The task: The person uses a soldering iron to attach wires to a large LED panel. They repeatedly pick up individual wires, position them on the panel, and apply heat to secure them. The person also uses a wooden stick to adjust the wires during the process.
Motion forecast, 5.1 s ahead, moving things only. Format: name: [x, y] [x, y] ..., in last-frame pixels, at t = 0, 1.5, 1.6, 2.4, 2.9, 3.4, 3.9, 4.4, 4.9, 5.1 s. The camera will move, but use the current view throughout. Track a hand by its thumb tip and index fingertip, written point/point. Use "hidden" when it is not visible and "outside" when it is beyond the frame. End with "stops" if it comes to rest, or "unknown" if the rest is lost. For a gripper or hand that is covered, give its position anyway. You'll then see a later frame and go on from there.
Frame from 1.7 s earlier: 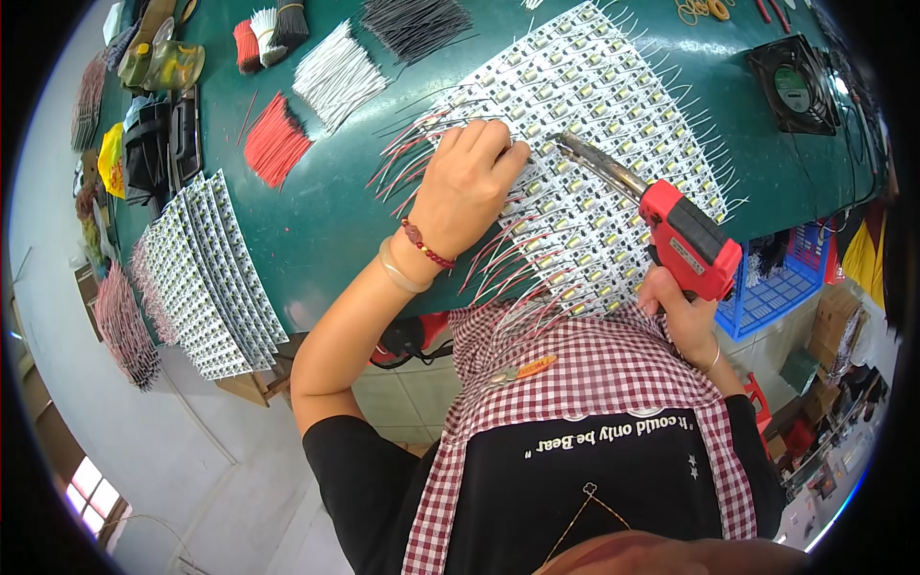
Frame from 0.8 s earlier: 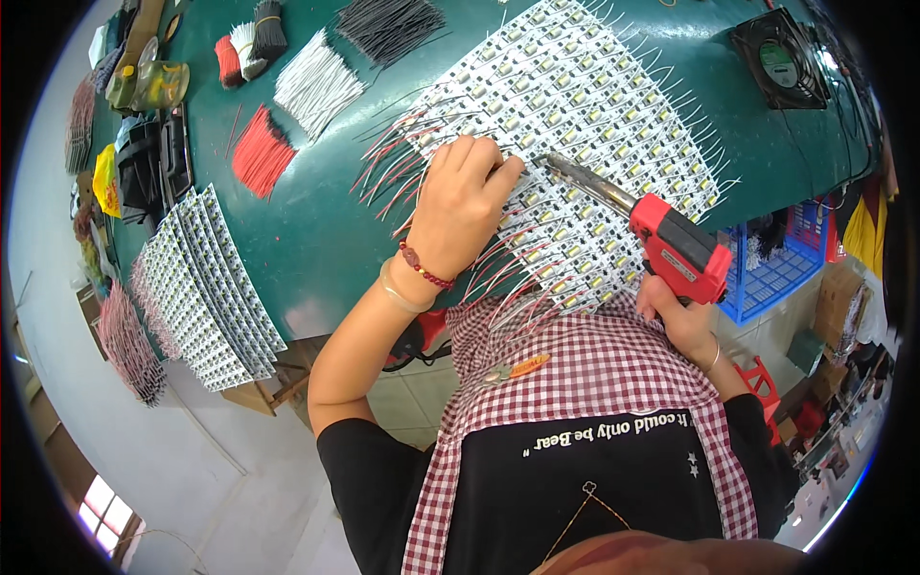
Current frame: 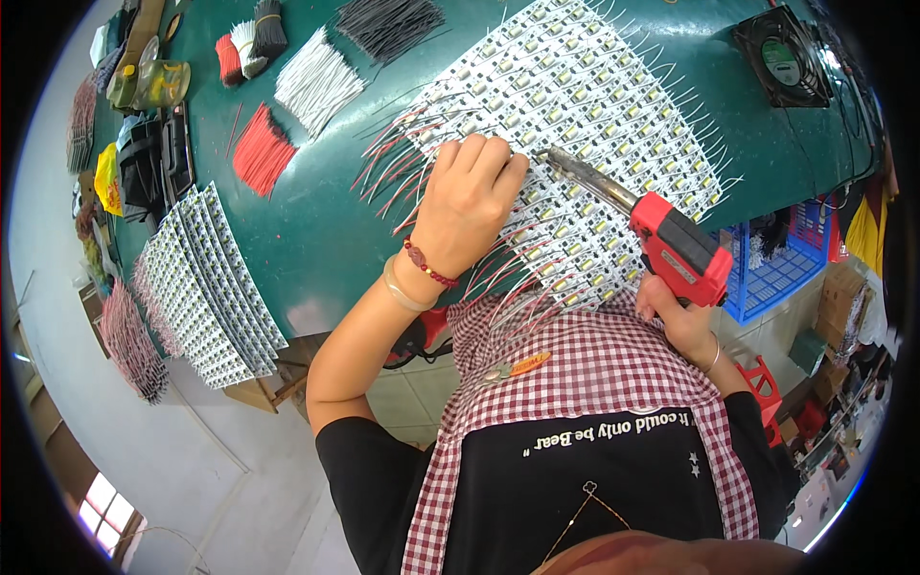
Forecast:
red soldering gun: [670, 243] [682, 256] [680, 256] [673, 259] [670, 258] [672, 257] [670, 258] [672, 257] [682, 258] [695, 262]
left hand: [500, 179]/[521, 162] [513, 190]/[532, 178] [513, 188]/[531, 177] [509, 196]/[528, 176] [508, 196]/[527, 178] [507, 199]/[529, 177] [509, 194]/[528, 176] [507, 193]/[529, 176] [506, 193]/[525, 178] [461, 207]/[480, 190]
right hand: [647, 281]/[637, 253] [657, 289]/[649, 300] [657, 290]/[649, 300] [643, 300]/[642, 297] [641, 301]/[641, 297] [650, 294]/[644, 296] [640, 303]/[639, 290] [642, 297]/[640, 289] [654, 293]/[646, 271] [666, 292]/[659, 270]

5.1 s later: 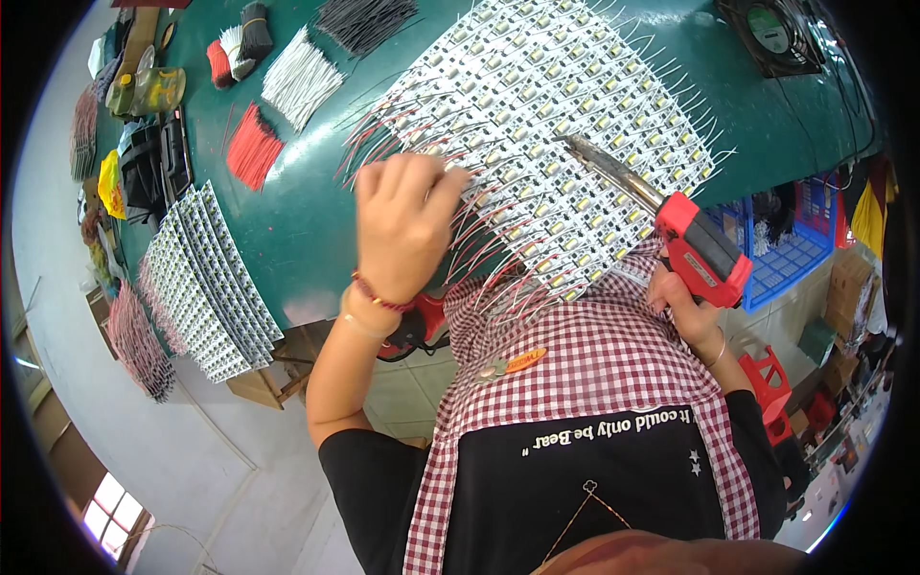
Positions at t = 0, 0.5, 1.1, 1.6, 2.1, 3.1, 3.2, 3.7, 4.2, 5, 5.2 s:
red soldering gun: [693, 243] [680, 254] [673, 256] [672, 256] [687, 258] [685, 269] [682, 269] [676, 268] [678, 269] [674, 269] [671, 270]
left hand: [443, 192]/[461, 174] [502, 186]/[525, 175] [505, 181]/[524, 174] [508, 180]/[525, 176] [509, 179]/[525, 173] [522, 200]/[540, 190] [524, 200]/[540, 192] [521, 200]/[539, 189] stops
right hand: [663, 276]/[656, 253] [656, 286]/[652, 308] [646, 292]/[643, 302] [644, 290]/[641, 299] [659, 292]/[649, 256] [651, 305]/[649, 309] [650, 305]/[648, 309] [646, 304]/[647, 309] stops

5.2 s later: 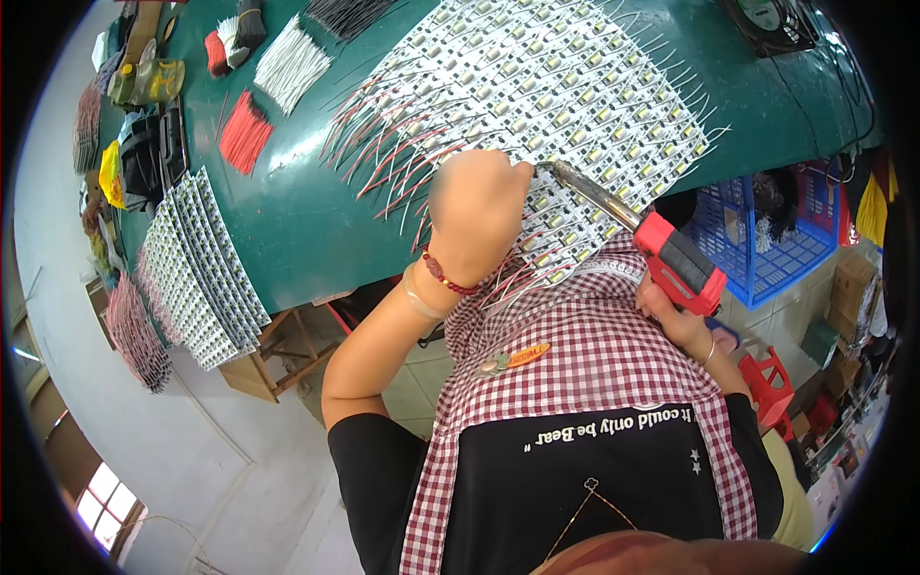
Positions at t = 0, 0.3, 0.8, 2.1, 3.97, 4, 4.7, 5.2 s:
red soldering gun: [670, 257] [679, 255] [671, 256] [680, 269] [690, 285] [690, 285] [689, 296] [688, 299]
left hand: [504, 183]/[526, 168] [503, 183]/[524, 170] [507, 182]/[525, 171] [523, 198]/[541, 185] [540, 213]/[556, 201] [540, 212]/[556, 200] [552, 221]/[570, 215] [555, 224]/[571, 214]
right hand: [641, 292]/[641, 296] [645, 293]/[644, 299] [640, 292]/[641, 297] [648, 306]/[645, 302] [654, 318]/[654, 314] [654, 319]/[654, 315] [657, 326]/[658, 323] [655, 328]/[659, 322]

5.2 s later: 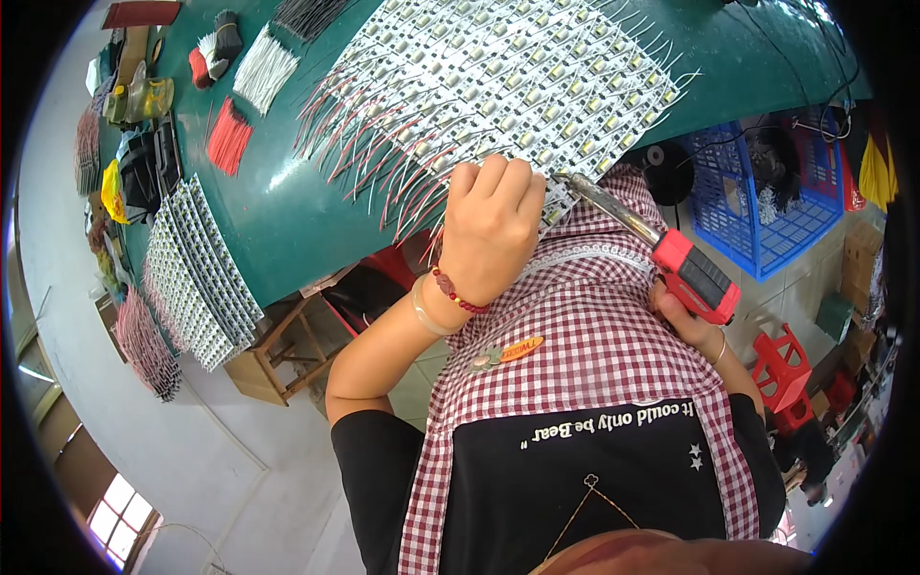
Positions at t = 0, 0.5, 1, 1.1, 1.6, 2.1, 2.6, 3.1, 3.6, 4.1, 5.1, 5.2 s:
red soldering gun: [686, 269] [686, 267] [691, 265] [692, 265] [695, 275] [695, 280] [714, 251] [727, 111] [733, 91] [733, 57] [717, 35] [712, 39]
left hand: [526, 194]/[542, 182] [519, 199]/[536, 186] [519, 196]/[537, 185] [518, 195]/[535, 186] [537, 207]/[554, 197] [540, 208]/[553, 197] [525, 217]/[548, 197] [343, 163]/[339, 151] [293, 76]/[286, 75] [266, 81]/[266, 77] [305, 90]/[299, 87] [303, 87]/[294, 86]
right hand: [653, 303]/[656, 296] [654, 303]/[656, 296] [655, 301]/[655, 297] [656, 300]/[656, 297] [661, 309]/[664, 304] [661, 315]/[663, 306] [685, 288]/[674, 259] [719, 148]/[684, 117] [719, 124]/[688, 94] [721, 92]/[683, 60] [709, 76]/[668, 47] [705, 78]/[666, 50]

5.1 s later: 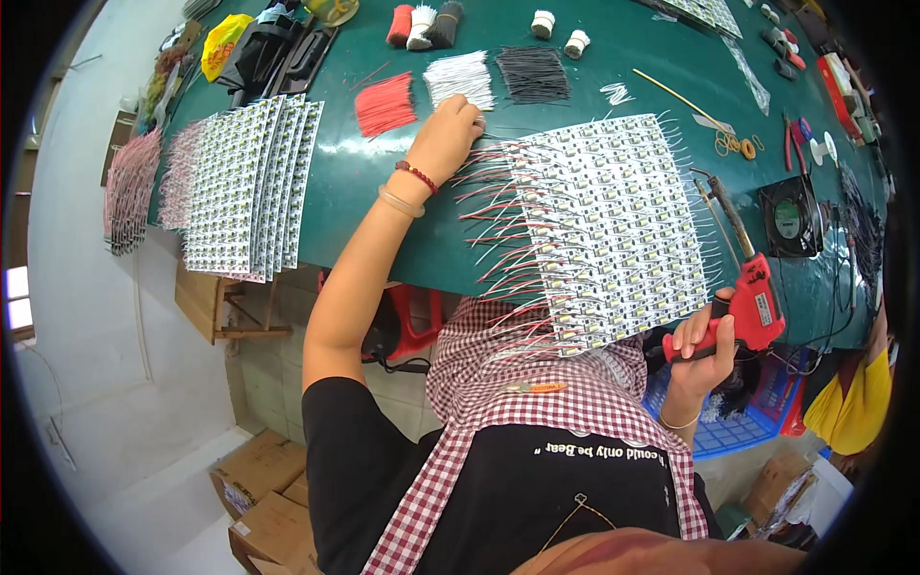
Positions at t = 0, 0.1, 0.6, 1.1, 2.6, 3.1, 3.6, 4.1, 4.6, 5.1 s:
red soldering gun: [753, 298] [749, 298] [750, 276] [686, 239] [674, 255] [696, 247] [677, 256] [683, 260] [700, 255] [680, 210]
small bunch of white wires: hidden hidden [573, 171] [634, 289] [627, 285] [625, 283] [628, 281] [633, 284] [621, 267] [559, 154]
left hand: [477, 128]/[474, 122] [475, 123]/[469, 116] [576, 176]/[587, 189] [626, 285]/[616, 301] [620, 285]/[614, 284] [622, 285]/[617, 284] [624, 283]/[622, 283] [626, 286]/[622, 280] [602, 260]/[607, 256] [535, 156]/[552, 148]
right hand: [735, 316]/[724, 288] [733, 317]/[722, 289] [726, 297]/[715, 268] [656, 273]/[650, 269] [636, 289]/[642, 281] [660, 275]/[661, 267] [637, 291]/[644, 280] [637, 294]/[651, 281] [652, 284]/[667, 261] [665, 235]/[658, 241]

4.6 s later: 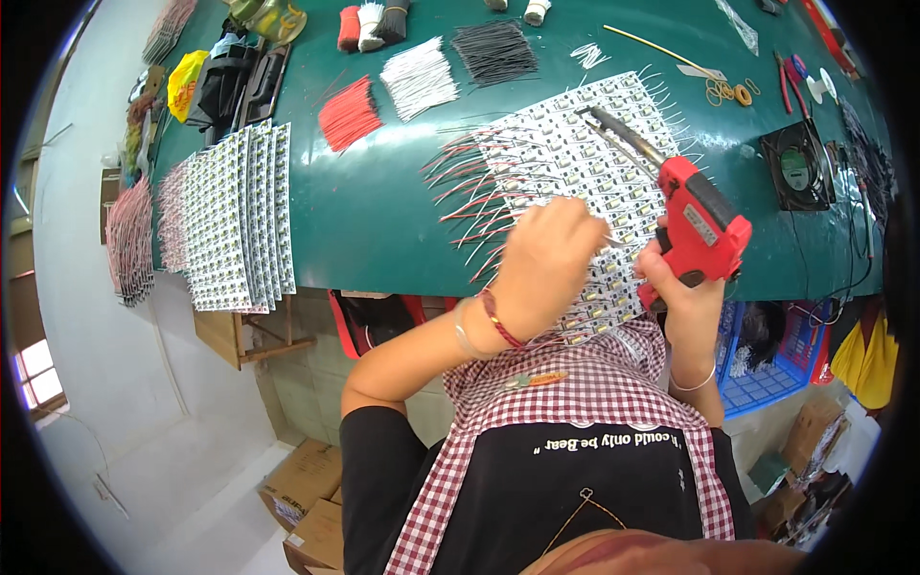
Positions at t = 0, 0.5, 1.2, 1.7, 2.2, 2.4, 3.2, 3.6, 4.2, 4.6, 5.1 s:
red soldering gun: [696, 217] [666, 170] [657, 184] [674, 192] [683, 220] [678, 221] [683, 227] [679, 231] [709, 246] [695, 256] [691, 258]
small bunch of white wires: [609, 241] [527, 130] [535, 132] [541, 134] [554, 152] [555, 150] [558, 155] [563, 157] [559, 151] [573, 177] [573, 175]
left hand: [588, 236]/[592, 232] [502, 136]/[518, 125] unknown
right hand: [646, 256]/[660, 227] [652, 201]/[646, 207] [636, 214]/[637, 223] [653, 227]/[649, 219] [658, 253]/[656, 259] [652, 258]/[655, 253] [662, 261]/[657, 255] [652, 267]/[656, 259] [685, 278]/[675, 295] [671, 290]/[667, 290] [663, 292]/[664, 272]

